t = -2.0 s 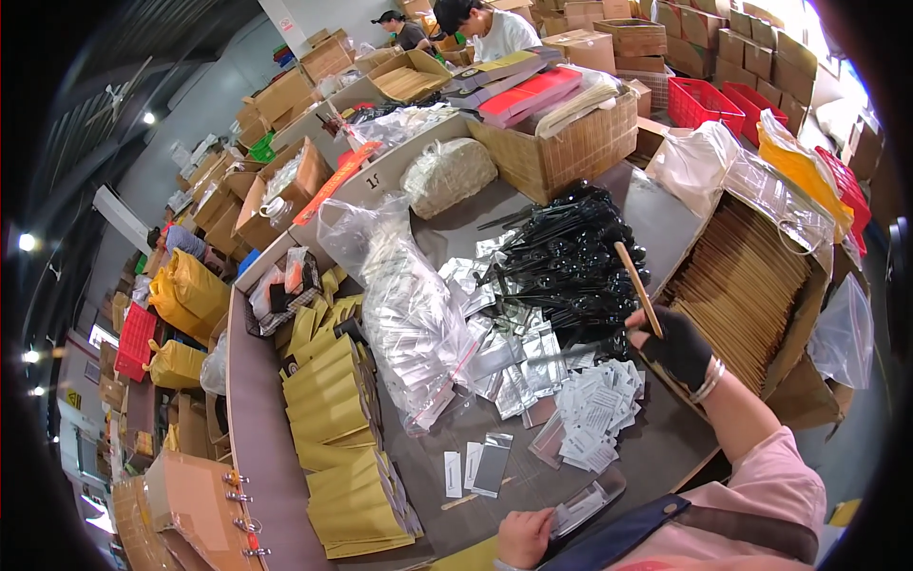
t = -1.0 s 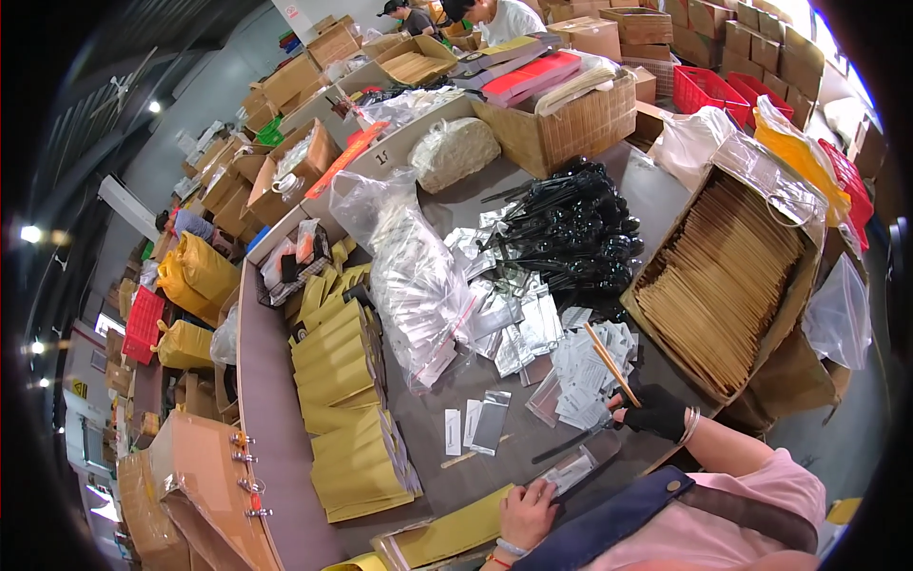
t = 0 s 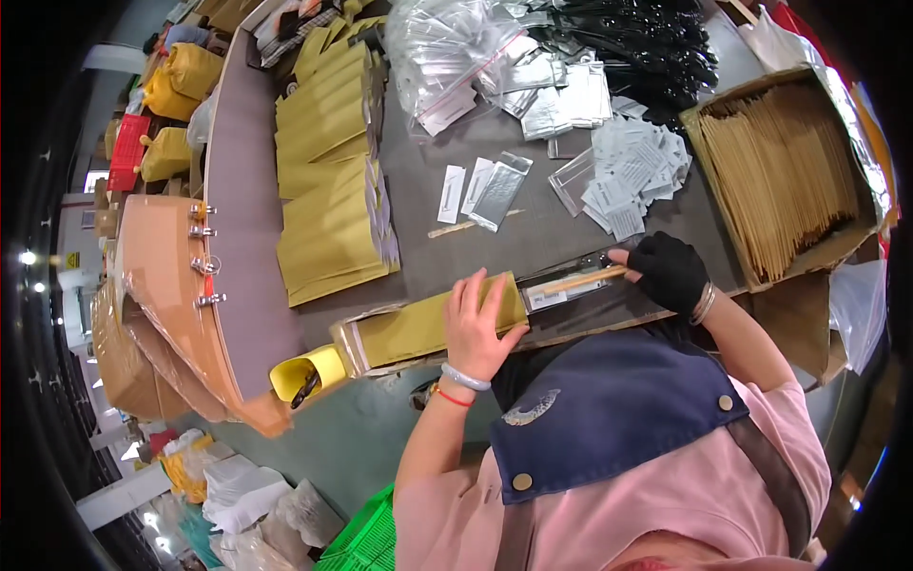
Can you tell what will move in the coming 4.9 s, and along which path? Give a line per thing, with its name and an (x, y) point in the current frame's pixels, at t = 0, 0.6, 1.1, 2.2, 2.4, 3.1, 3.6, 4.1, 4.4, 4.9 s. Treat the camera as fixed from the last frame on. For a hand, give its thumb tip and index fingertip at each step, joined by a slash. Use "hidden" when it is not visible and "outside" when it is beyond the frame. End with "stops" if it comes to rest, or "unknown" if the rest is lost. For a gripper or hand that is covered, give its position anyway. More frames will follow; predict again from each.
clear plastic guide scoop: (566, 284) (566, 284) (572, 291) (598, 274) (605, 272) (566, 289) (576, 288) stops
yellow paper sleeve: (435, 324) (437, 335) (454, 331) (333, 285) (333, 285) (333, 285) hidden hidden hidden hidden
yellow paper sleeve: hidden hidden hidden (429, 331) (433, 336) (431, 342) (452, 332) stops
paper-wrapped chopsticks: (578, 280) (557, 296) hidden hidden hidden hidden hidden hidden hidden hidden
paper-wrapped chopsticks: hidden hidden hidden hidden hidden hidden hidden hidden (800, 141) (616, 51)
white toothpick packet: (451, 194) (451, 194) (451, 194) (451, 194) (451, 194) (451, 194) (452, 195) (507, 198) (580, 291) hidden
silver foil packet: (501, 191) (501, 191) (501, 191) (501, 191) (501, 191) (501, 191) (501, 191) (515, 199) (587, 287) hidden
left hand: (520, 325)/(503, 281) (537, 328)/(530, 282) (540, 309)/(561, 282) (518, 299)/(470, 273) (518, 304)/(472, 275) (523, 303)/(474, 271) (450, 209)/(437, 211) (500, 221)/(480, 207) (552, 297)/(552, 278) (610, 238)/(604, 223)
right hand: (630, 272)/(616, 259) (585, 292)/(582, 285) (582, 307)/(581, 264) (614, 298)/(624, 255) (620, 301)/(631, 257) (578, 314)/(573, 269) (767, 201)/(778, 186) (786, 207)/(794, 199) (804, 198)/(812, 190) (661, 85)/(667, 63)

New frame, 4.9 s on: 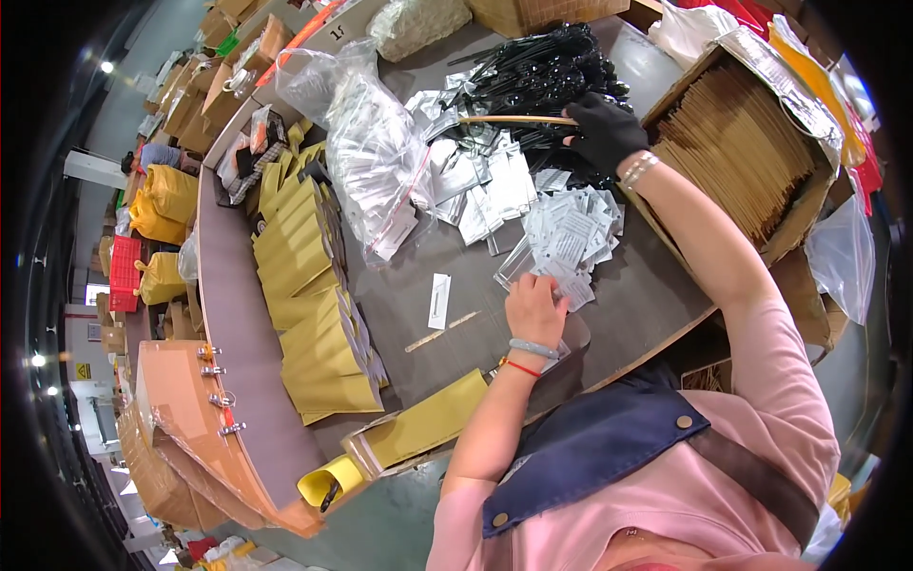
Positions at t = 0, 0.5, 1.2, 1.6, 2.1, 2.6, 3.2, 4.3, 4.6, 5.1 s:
clear plastic guide scoop: (568, 340) (568, 340) (568, 340) (568, 340) (551, 349) (571, 330) (527, 363) (549, 353) stops
yellow paper sleeve: (429, 421) (429, 421) (429, 421) (430, 420) (444, 415) (313, 341) (313, 341) hidden hidden hidden
paper-wrapped chopsticks: (519, 120) (521, 112) (539, 358) (542, 362) hidden hidden hidden hidden hidden hidden
white toothpick packet: (439, 301) (439, 301) (439, 301) (439, 301) (439, 301) (439, 301) (439, 301) (485, 192) (466, 202) (450, 256)
silver foil packet: hidden hidden hidden hidden hidden hidden hidden hidden (481, 204) (470, 242)
grey printed sachet: (556, 283) (536, 362) (523, 379) hidden hidden hidden hidden hidden hidden hidden
left hand: (563, 300)/(553, 288) (513, 366)/(509, 356) (510, 412)/(494, 385) (528, 391)/(508, 351) (516, 388)/(529, 375) (501, 382)/(447, 365) (469, 331)/(442, 318) (496, 202)/(482, 209) (475, 215)/(470, 216) (455, 283)/(444, 281)
right hand: (570, 137)/(570, 112) (569, 120)/(570, 108) (589, 338)/(573, 325) (562, 357)/(554, 348) (559, 377)/(542, 342) (583, 356)/(564, 314) (535, 379)/(514, 343) (713, 224)/(717, 204) (724, 219)/(730, 201) (736, 198)/(747, 181)

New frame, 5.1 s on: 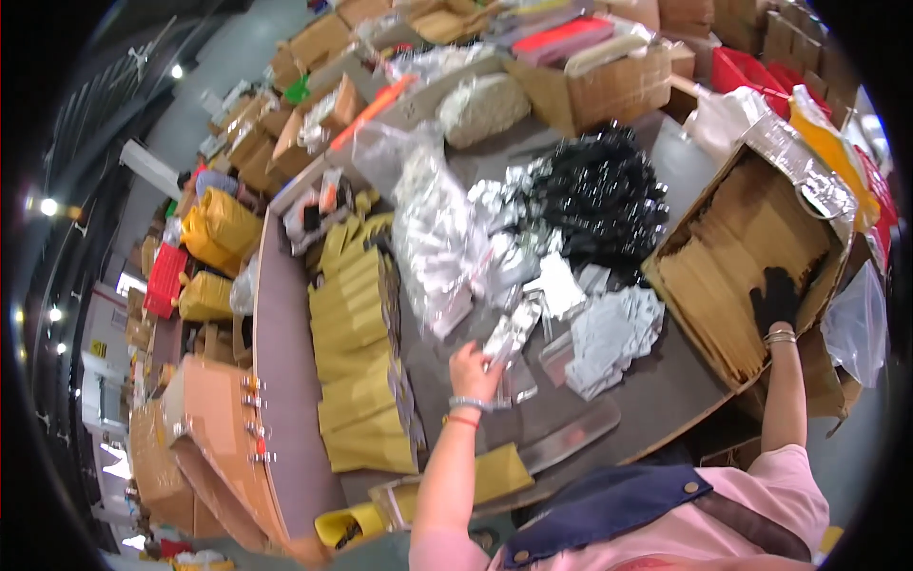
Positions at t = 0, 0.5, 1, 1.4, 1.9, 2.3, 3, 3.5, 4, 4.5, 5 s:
clear plastic guide scoop: (562, 441) (562, 441) (562, 441) (562, 441) (562, 441) (562, 441) (562, 441) (562, 441) (570, 441) (591, 423) (537, 452)
yellow paper sleeve: (485, 477) (485, 477) (485, 477) (485, 477) (485, 477) (485, 477) (485, 477) (480, 477) (484, 474) (359, 406) (359, 406)
paper-wrapped chopsticks: hidden hidden (645, 206) (569, 239) (563, 236) (565, 231) (591, 389) (565, 446) hidden hidden hidden
white toothpick packet: (498, 340) (517, 336) (587, 421) hidden hidden hidden hidden hidden hidden hidden hidden
silver foil packet: (516, 328) (521, 339) (583, 424) (586, 430) (586, 430) hidden hidden hidden hidden hidden hidden
grey printed sachet: hidden hidden hidden (588, 367) (575, 388) (569, 441) (575, 445) hidden hidden hidden hidden
left hand: (499, 364)/(489, 361) (516, 360)/(501, 337) (568, 433)/(565, 413) (593, 393)/(581, 358) (580, 413)/(563, 375) (560, 462)/(556, 438) (556, 478)/(559, 456) (557, 472)/(542, 433) (553, 453)/(564, 443) (527, 459)/(484, 438) (521, 455)/(481, 428)
right hand: (759, 288)/(769, 270) (763, 283)/(768, 265) (692, 250)/(690, 227) (611, 245)/(608, 232) (601, 249)/(602, 229) (611, 238)/(610, 226) (611, 410)/(616, 404) (580, 447)/(573, 441) (585, 452)/(574, 421) (606, 440)/(598, 403) (543, 469)/(528, 438)

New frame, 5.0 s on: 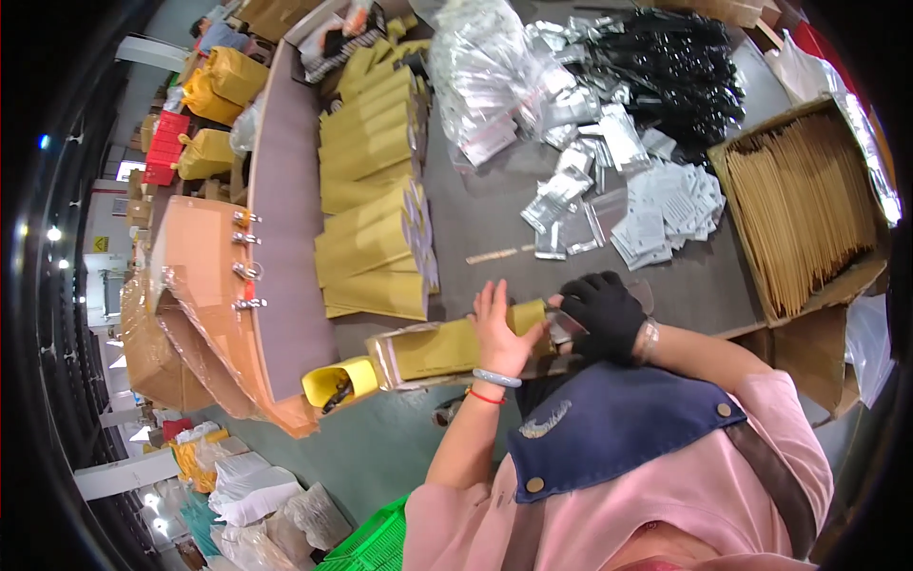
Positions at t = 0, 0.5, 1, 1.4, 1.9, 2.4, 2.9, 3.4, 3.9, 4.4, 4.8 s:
clear plastic guide scoop: (565, 323) (602, 319) stops
paper-wrapped chopsticks: hidden hidden hidden hidden hidden hidden hidden hidden hidden (795, 143) (646, 78)
silver foil packet: hidden hidden hidden hidden hidden hidden hidden (562, 211) (589, 261) (605, 316) (605, 316)
bunch of white packets: hidden hidden hidden (490, 118) (502, 142) (502, 187) stops
left hand: (542, 323)/(503, 283) (520, 146)/(482, 127) (503, 131)/(455, 134) (503, 112)/(471, 113) (504, 141)/(489, 148) (484, 215)/(453, 203) (508, 223)/(506, 217) (565, 234)/(548, 204) (589, 277)/(581, 260) (637, 272)/(632, 228) (633, 254)/(632, 213)
right hand: (567, 344)/(558, 304) (660, 313)/(665, 296) (648, 311)/(654, 291) (650, 312)/(656, 293) (652, 311)/(654, 295) (652, 307)/(656, 291) (653, 308)/(654, 292) (780, 246)/(794, 233) (803, 254)/(811, 241) (783, 202)/(780, 197) (688, 124)/(699, 103)

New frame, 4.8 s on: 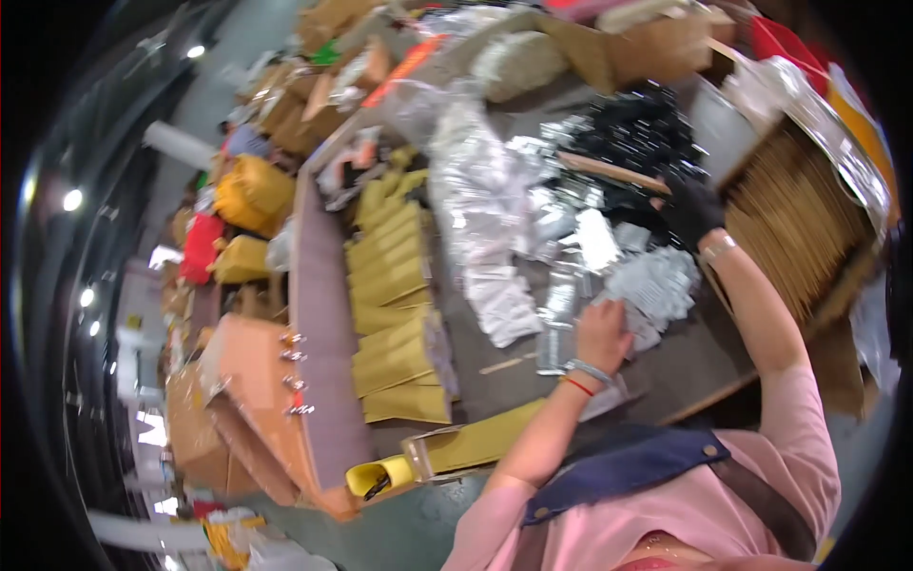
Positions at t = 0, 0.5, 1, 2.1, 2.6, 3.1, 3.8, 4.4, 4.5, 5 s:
yellow paper sleeve: (485, 441) (485, 441) (485, 441) (507, 432) (491, 433) (397, 361) hidden hidden hidden hidden
paper-wrapped chopsticks: (613, 173) (606, 192) (642, 292) (607, 401) hidden hidden hidden hidden hidden hidden
wrapped black plastic spoon: hidden hidden (627, 322) (604, 389) hidden hidden hidden hidden hidden hidden
grey printed sachet: hidden (627, 323) (593, 400) hidden hidden hidden hidden hidden hidden hidden
left hand: (628, 337)/(620, 302) (626, 342)/(616, 312) (583, 420)/(585, 394) (588, 426)/(580, 386) (558, 429)/(572, 410) (560, 416)/(515, 394) (525, 328)/(521, 313) (578, 299)/(566, 292) (581, 304)/(565, 287) (576, 309)/(555, 290)
right hand: (657, 206)/(664, 181) (647, 201)/(652, 186) (677, 324)/(680, 298) (631, 394)/(634, 387) (619, 417)/(612, 378) (637, 407)/(633, 367) (655, 360)/(657, 330) (733, 301)/(742, 280) (752, 295)/(761, 277) (784, 276)/(787, 272)

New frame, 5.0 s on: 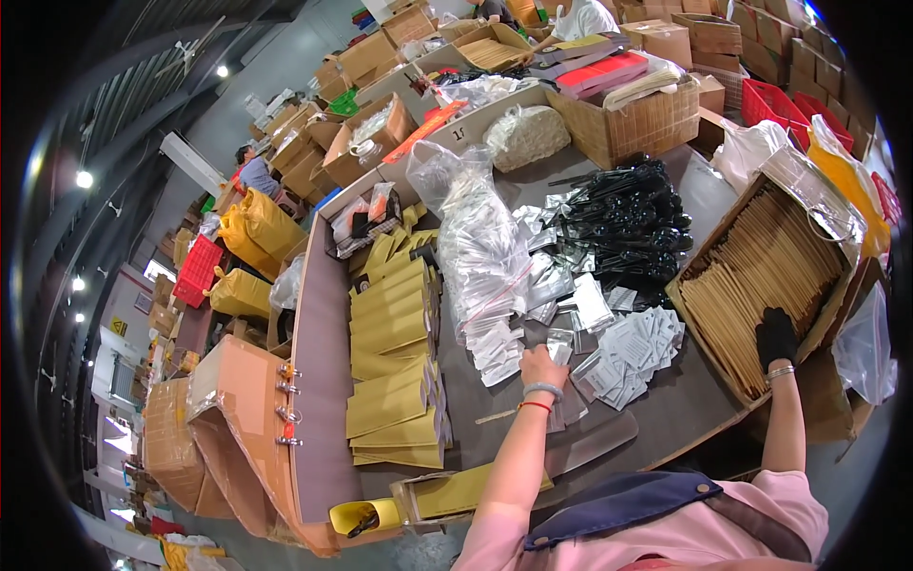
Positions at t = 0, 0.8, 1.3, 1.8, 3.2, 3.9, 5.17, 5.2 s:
yellow paper sleeve: (468, 487) (468, 487) (468, 487) (468, 487) (468, 487) (468, 487) (490, 466) (489, 464)
paper-wrapped chopsticks: hidden (758, 270) (716, 356) (649, 269) (669, 239) (669, 255) (593, 451) (596, 447)
wrapped black plastic spoon: hidden hidden hidden hidden (647, 258) (656, 298) (588, 435) (589, 437)
silver foil packet: (559, 348) (568, 405) (599, 439) (603, 442) hidden hidden hidden hidden
grey printed sachet: hidden hidden hidden (609, 377) (588, 441) (571, 454) hidden hidden
left hand: (565, 367)/(545, 350) (574, 417)/(564, 401) (584, 450)/(582, 427) (609, 395)/(597, 364) (583, 457)/(578, 430) (570, 484)/(572, 461) (576, 474)/(564, 436) (578, 472)/(567, 434)
right hand: (761, 322)/(765, 318) (775, 310)/(775, 301) (695, 378)/(695, 373) (682, 298)/(685, 289) (703, 271)/(703, 256) (682, 282)/(690, 280) (619, 442)/(608, 434) (622, 439)/(612, 431)

